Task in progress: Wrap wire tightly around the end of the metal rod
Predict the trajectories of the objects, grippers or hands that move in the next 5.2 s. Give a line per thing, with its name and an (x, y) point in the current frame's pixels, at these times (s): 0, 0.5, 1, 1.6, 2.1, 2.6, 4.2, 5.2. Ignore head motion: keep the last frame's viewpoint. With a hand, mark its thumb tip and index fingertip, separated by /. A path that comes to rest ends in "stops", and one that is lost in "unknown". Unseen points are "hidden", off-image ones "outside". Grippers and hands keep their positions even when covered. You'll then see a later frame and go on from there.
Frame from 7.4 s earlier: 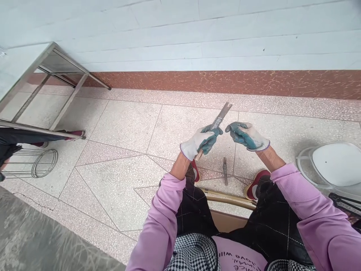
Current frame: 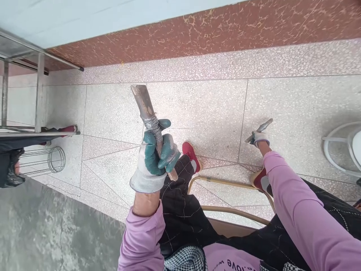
metal rod with wire-wrapped end: (155, 133) (138, 132) (155, 134) (170, 132) (185, 132) (182, 131) hidden (201, 136)
left hand: (144, 130)/(168, 125) (115, 129)/(148, 128) (131, 123)/(163, 129) (161, 111)/(175, 121) (180, 108)/(190, 119) (172, 111)/(181, 121) unknown

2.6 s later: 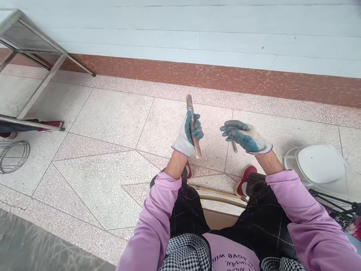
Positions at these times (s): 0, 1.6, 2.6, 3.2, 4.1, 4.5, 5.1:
metal rod with wire-wrapped end: (193, 126) hidden (208, 129) (209, 131) (212, 133) (213, 134) (206, 131)
right hand: (230, 132)/(226, 125) (223, 138)/(221, 138) (228, 134)/(226, 136) (224, 137)/(224, 138) (225, 139)/(225, 139) (226, 139)/(226, 141) (222, 139)/(221, 140)

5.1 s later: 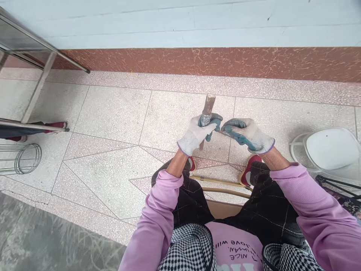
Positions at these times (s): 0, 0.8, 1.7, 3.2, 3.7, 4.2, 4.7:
metal rod with wire-wrapped end: (205, 122) (210, 124) (205, 122) (206, 125) (208, 133) (181, 119) (168, 118)
left hand: (218, 124)/(220, 122) (218, 130)/(222, 123) (217, 125)/(219, 121) (216, 128)/(220, 125) (221, 137)/(218, 134) (186, 97)/(186, 100) (169, 100)/(172, 109)
right hand: (222, 130)/(221, 131) (225, 130)/(227, 131) (223, 132)/(225, 134) (232, 125)/(232, 128) (255, 111)/(250, 112) (264, 116)/(260, 117) (275, 113)/(269, 115)

